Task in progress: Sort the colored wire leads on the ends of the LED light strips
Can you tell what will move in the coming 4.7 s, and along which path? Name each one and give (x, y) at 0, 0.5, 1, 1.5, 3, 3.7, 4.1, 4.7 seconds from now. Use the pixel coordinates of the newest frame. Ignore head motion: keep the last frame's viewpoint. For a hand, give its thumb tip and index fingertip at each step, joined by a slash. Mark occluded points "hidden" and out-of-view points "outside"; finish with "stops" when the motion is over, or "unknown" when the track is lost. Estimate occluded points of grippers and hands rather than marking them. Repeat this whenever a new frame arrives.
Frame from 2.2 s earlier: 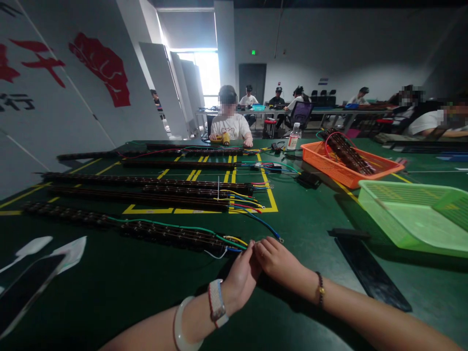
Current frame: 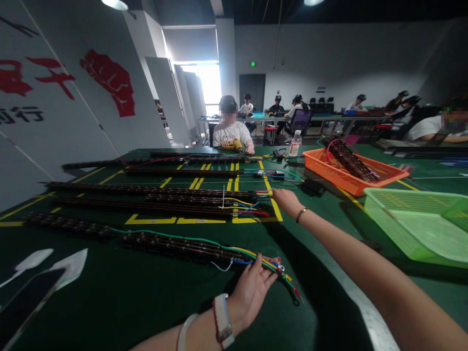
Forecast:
left hand: (261, 254)/(268, 259) (261, 255)/(267, 258) (264, 255)/(270, 256) (262, 253)/(266, 253) (260, 249)/(273, 251) (259, 249)/(270, 252) (255, 243)/(264, 246) (252, 241)/(262, 241)
right hand: (273, 196)/(275, 197) (275, 180)/(273, 181) (278, 219)/(281, 221) (279, 265)/(275, 264) (285, 256)/(286, 255) (275, 234)/(273, 234) (277, 230)/(271, 229) (267, 257)/(268, 251)

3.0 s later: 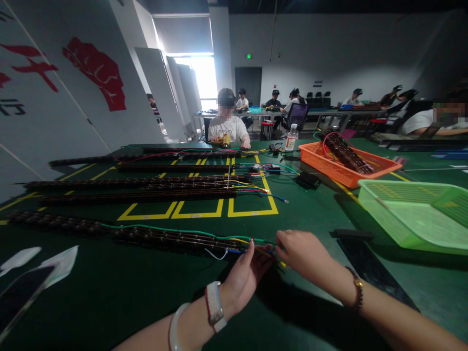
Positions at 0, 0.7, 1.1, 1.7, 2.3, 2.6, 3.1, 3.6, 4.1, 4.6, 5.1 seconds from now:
left hand: (254, 240)/(267, 243) (253, 241)/(265, 243) (249, 235)/(259, 238) (246, 233)/(256, 234) (244, 234)/(258, 243) (244, 234)/(257, 243) (244, 234)/(259, 240) (244, 233)/(261, 239) (247, 235)/(261, 239) (247, 235)/(259, 248) (247, 234)/(256, 246)
right hand: (279, 247)/(280, 246) (270, 226)/(268, 227) (272, 223)/(266, 222) (261, 249)/(263, 243) (264, 233)/(268, 236) (263, 234)/(268, 238) (263, 231)/(272, 244) (268, 236)/(277, 244) (269, 257)/(277, 256) (273, 234)/(283, 240) (271, 250)/(278, 247)

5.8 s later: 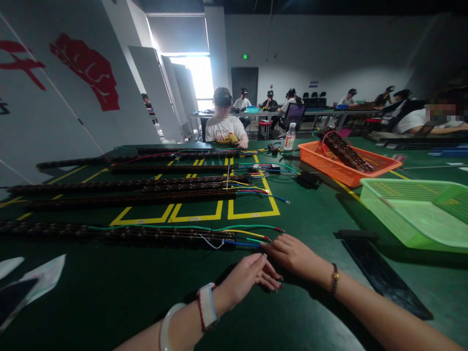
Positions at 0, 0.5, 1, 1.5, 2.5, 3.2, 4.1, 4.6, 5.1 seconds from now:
left hand: (268, 254)/(274, 269) (262, 251)/(271, 265) (264, 251)/(271, 266) (259, 246)/(272, 261) (246, 241)/(250, 240) (247, 237)/(256, 240) stops
right hand: (272, 255)/(262, 247) (271, 245)/(263, 233) (252, 251)/(244, 228) (247, 247)/(256, 243) (248, 249)/(245, 245) (276, 260)/(287, 256) (273, 217)/(274, 219) (267, 217)/(269, 220) (267, 223)/(265, 221)

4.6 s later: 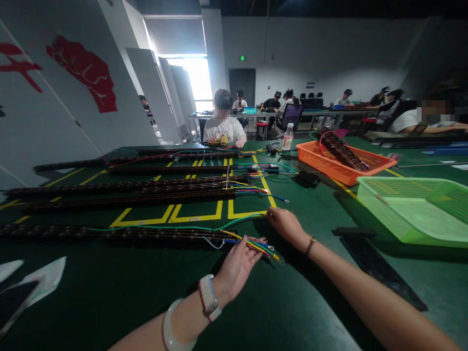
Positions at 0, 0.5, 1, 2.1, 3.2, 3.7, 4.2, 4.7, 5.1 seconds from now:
right hand: (266, 216)/(268, 219) (267, 222)/(265, 220) (274, 276)/(280, 264) (274, 262)/(274, 263) (269, 227)/(274, 237) (272, 229)/(277, 238) (272, 260)/(280, 257) (276, 243)/(284, 248) (272, 247)/(282, 250)

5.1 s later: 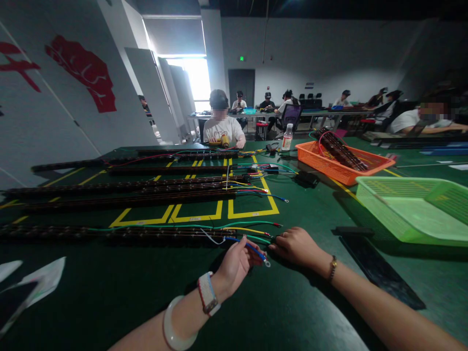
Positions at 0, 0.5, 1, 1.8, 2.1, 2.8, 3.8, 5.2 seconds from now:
left hand: (246, 235)/(256, 245) (247, 235)/(256, 244) (263, 244)/(269, 270) (262, 244)/(269, 270) (262, 244)/(269, 270) (264, 245)/(269, 271) (246, 231)/(265, 237) (245, 231)/(259, 237)
right hand: (272, 246)/(282, 249) (270, 261)/(258, 253) (269, 255)/(259, 248) (266, 254)/(261, 252) (268, 252)/(261, 249) (246, 242)/(242, 219) (247, 238)/(256, 240) (280, 272)/(286, 270)

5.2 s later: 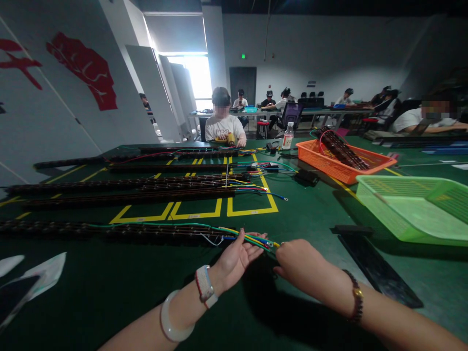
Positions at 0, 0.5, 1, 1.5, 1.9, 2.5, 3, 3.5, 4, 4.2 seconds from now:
right hand: (278, 269)/(284, 268) (288, 243)/(284, 245) (274, 212)/(276, 212) (267, 216)/(270, 216) (259, 242)/(266, 242) (267, 245)/(266, 246) (266, 222)/(273, 231) (263, 221)/(274, 235) (264, 227)/(274, 234) (263, 225)/(272, 233)

